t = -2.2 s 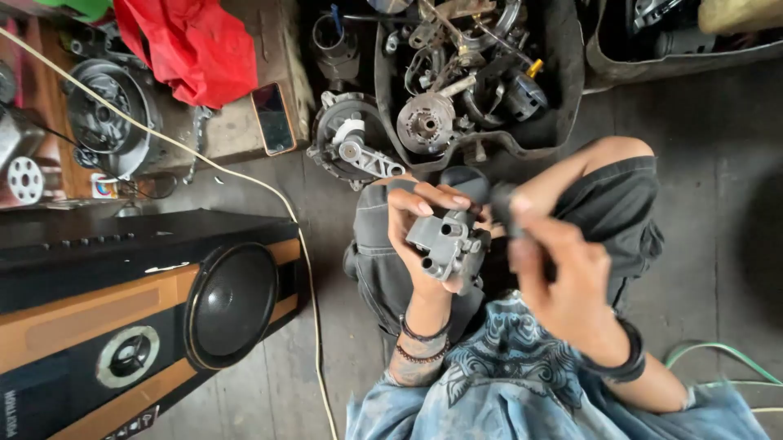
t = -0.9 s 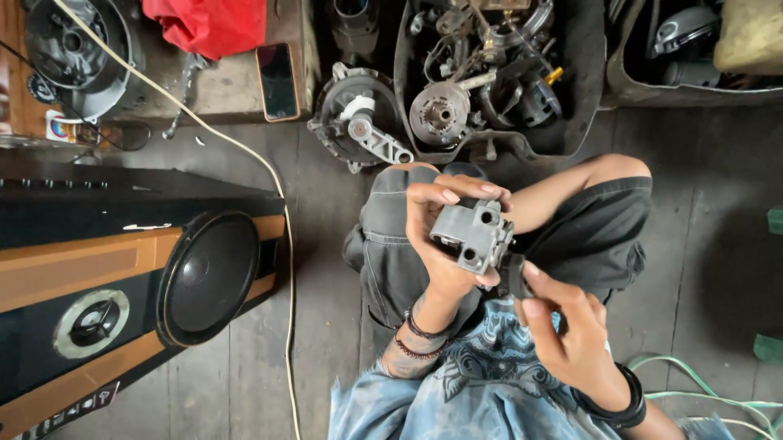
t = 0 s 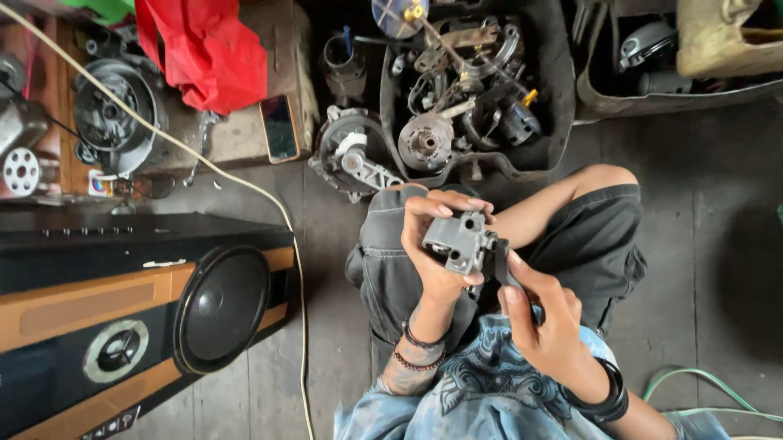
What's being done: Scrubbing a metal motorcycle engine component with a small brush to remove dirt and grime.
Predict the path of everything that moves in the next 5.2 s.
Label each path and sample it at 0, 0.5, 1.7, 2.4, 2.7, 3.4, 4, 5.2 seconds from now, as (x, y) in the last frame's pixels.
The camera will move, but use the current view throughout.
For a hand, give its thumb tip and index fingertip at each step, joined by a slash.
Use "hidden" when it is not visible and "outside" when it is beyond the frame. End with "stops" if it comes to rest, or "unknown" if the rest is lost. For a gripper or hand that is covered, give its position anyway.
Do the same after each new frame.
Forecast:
gray metal engine component with spring: (460, 242) (440, 231) (425, 234) (431, 221) (442, 221) (437, 228) (421, 229) (450, 229)
black long-handled brush: (507, 271) (480, 281) (485, 294) (505, 269) (568, 275) (493, 290) (451, 302) (510, 262)
left hand: (481, 280)/(447, 214) (457, 263)/(423, 201) (393, 233)/(420, 202) (398, 204)/(419, 159) (410, 202)/(432, 161) (411, 211)/(436, 181) (405, 193)/(421, 157) (447, 203)/(478, 178)
right hand: (511, 287)/(513, 260) (489, 301)/(488, 275) (493, 314)/(493, 288) (515, 289)/(510, 260) (565, 293)/(549, 317) (496, 293)/(497, 276) (466, 306)/(457, 295) (520, 281)/(516, 249)

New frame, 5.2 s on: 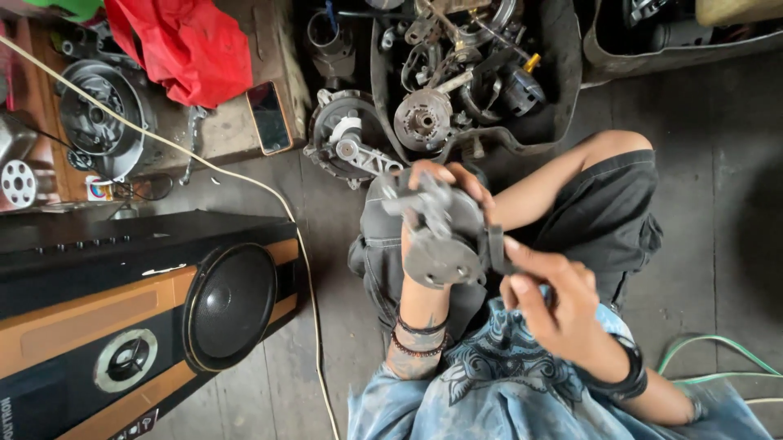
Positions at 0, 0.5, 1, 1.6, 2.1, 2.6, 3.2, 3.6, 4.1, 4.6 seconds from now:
gray metal engine component with spring: (438, 232) (441, 235) (446, 238) (422, 227) (462, 199) (494, 223) (506, 227) (425, 266) (424, 275) (464, 284)
black long-handled brush: (504, 259) (505, 260) (508, 246) (504, 264) (514, 242) (578, 234) (586, 242) (523, 258) (556, 251) (543, 263)
left hand: (432, 206)/(465, 174) (420, 211)/(451, 185) (441, 212)/(457, 194) (393, 208)/(427, 172) (421, 213)/(441, 150) (534, 261)/(437, 170) (540, 304)/(511, 218) (464, 309)/(420, 236) (452, 337)/(414, 228) (442, 322)/(485, 246)
right hand: (515, 278)/(509, 245) (546, 265)/(515, 253) (532, 258)/(507, 240) (527, 275)/(510, 260) (527, 256)/(511, 230) (531, 262)/(528, 234) (561, 250)/(564, 277) (535, 263)/(529, 254) (539, 262)/(497, 234) (525, 316)/(484, 259)

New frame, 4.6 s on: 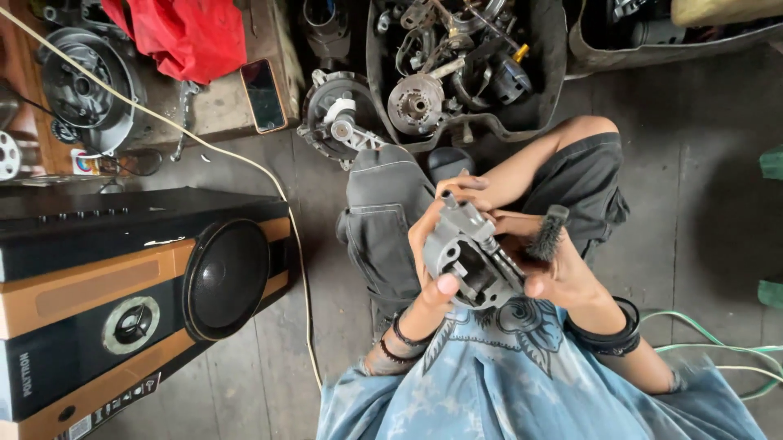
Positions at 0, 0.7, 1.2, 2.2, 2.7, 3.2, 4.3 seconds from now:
gray metal engine component with spring: (472, 257) (518, 282) (497, 271) (473, 283) (528, 279) (540, 282) (501, 267)
black long-handled brush: (546, 240) (588, 293) (579, 268) (557, 280) (593, 250) (608, 267) (567, 257)
left hand: (454, 287)/(494, 220) (487, 304)/(548, 250) (456, 278)/(522, 248) (424, 271)/(499, 255) (515, 285)/(557, 239) (506, 234)/(552, 256) (460, 205)/(509, 241)
right hand: (528, 287)/(488, 237) (567, 358)/(526, 275) (547, 347)/(524, 266) (512, 338)/(510, 266) (590, 303)/(540, 242) (585, 323)/(558, 244) (551, 332)/(529, 234)

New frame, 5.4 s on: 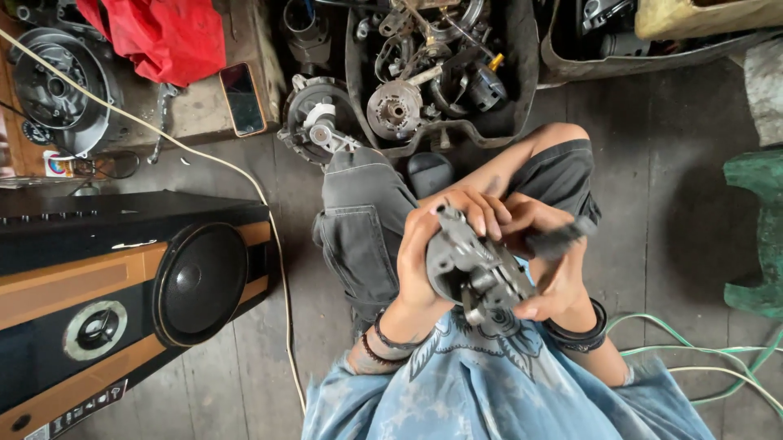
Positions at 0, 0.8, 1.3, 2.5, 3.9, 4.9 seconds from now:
gray metal engine component with spring: (475, 266) (444, 242) (424, 239) (472, 230) (500, 357) (458, 369)
black long-handled brush: (557, 238) (532, 218) (499, 214) (503, 257) (553, 336) (624, 414)
left hand: (439, 201)/(480, 233) (395, 190)/(448, 210) (382, 188)/(426, 204) (436, 197)/(478, 197) (470, 342)/(509, 317) (397, 339)/(454, 332)
right hand: (515, 323)/(495, 236) (511, 267)/(483, 207) (471, 263)/(459, 212) (521, 271)/(531, 268) (555, 355)/(550, 330) outside/(653, 398)

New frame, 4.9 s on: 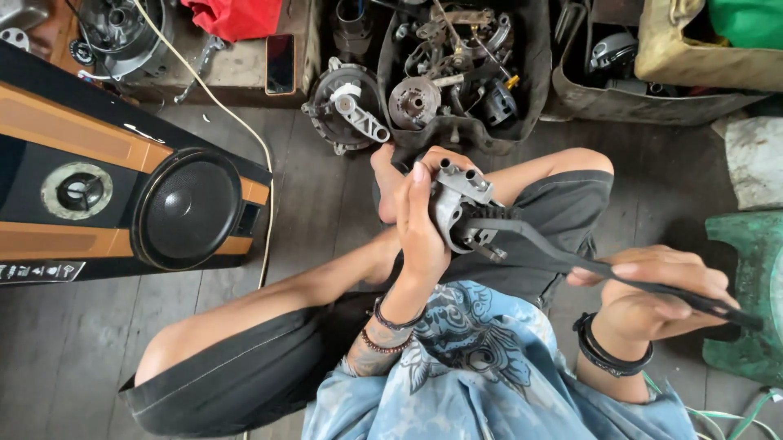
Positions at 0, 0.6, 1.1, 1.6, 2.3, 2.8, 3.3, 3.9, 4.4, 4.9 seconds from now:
gray metal engine component with spring: (462, 208) (489, 208) (458, 141) (464, 86) (399, 86) (464, 94) (505, 92) (486, 88) (462, 97) (461, 119)
black long-handled brush: (599, 269) (627, 288) (647, 209) (656, 173) (645, 154) (577, 168) (596, 179) (597, 173) (574, 170) (663, 159)
left hand: (419, 166)/(465, 173) (451, 152)/(498, 171) (409, 100)/(457, 104) (405, 60)/(454, 62) (349, 58)/(381, 50) (414, 63)/(454, 65) (437, 58)/(487, 59) (494, 97)/(471, 62) (487, 106)/(451, 88) (443, 116)/(449, 90)
right hand: (679, 315)/(625, 270) (646, 289)/(663, 287) (667, 204)/(707, 207) (663, 156)/(668, 167) (683, 143)/(689, 151) (620, 156)/(615, 160) (632, 182)/(633, 181) (630, 174)/(636, 167) (607, 164)/(608, 170) (697, 164)/(712, 172)

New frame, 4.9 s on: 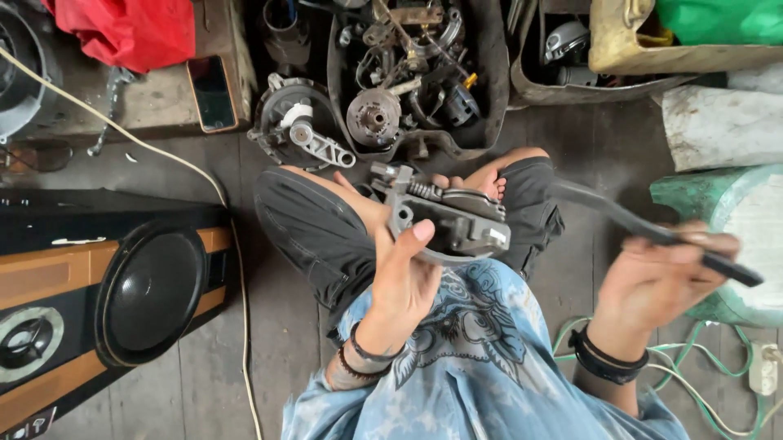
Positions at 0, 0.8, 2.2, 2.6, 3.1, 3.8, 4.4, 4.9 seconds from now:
gray metal engine component with spring: (447, 222) (497, 233) (479, 280) (463, 262) (421, 238) (452, 245) stops
black long-handled brush: (648, 231) (588, 281) (585, 317) (511, 285) (556, 250) (506, 257) (511, 282) (494, 289)
left hand: (428, 230)/(424, 179) (472, 191)/(521, 175) (485, 298)/(472, 220) (474, 280)/(462, 216) (417, 242)/(401, 171) (455, 247)/(447, 189) (446, 239)/(447, 182) (449, 241)/(448, 180)
right hand: (684, 246)/(696, 249) (638, 286)/(630, 270) (573, 325)/(569, 300) (524, 300)/(511, 289) (561, 266)/(546, 251) (533, 276)/(506, 274) (530, 305)/(524, 319) (505, 304)/(498, 322)

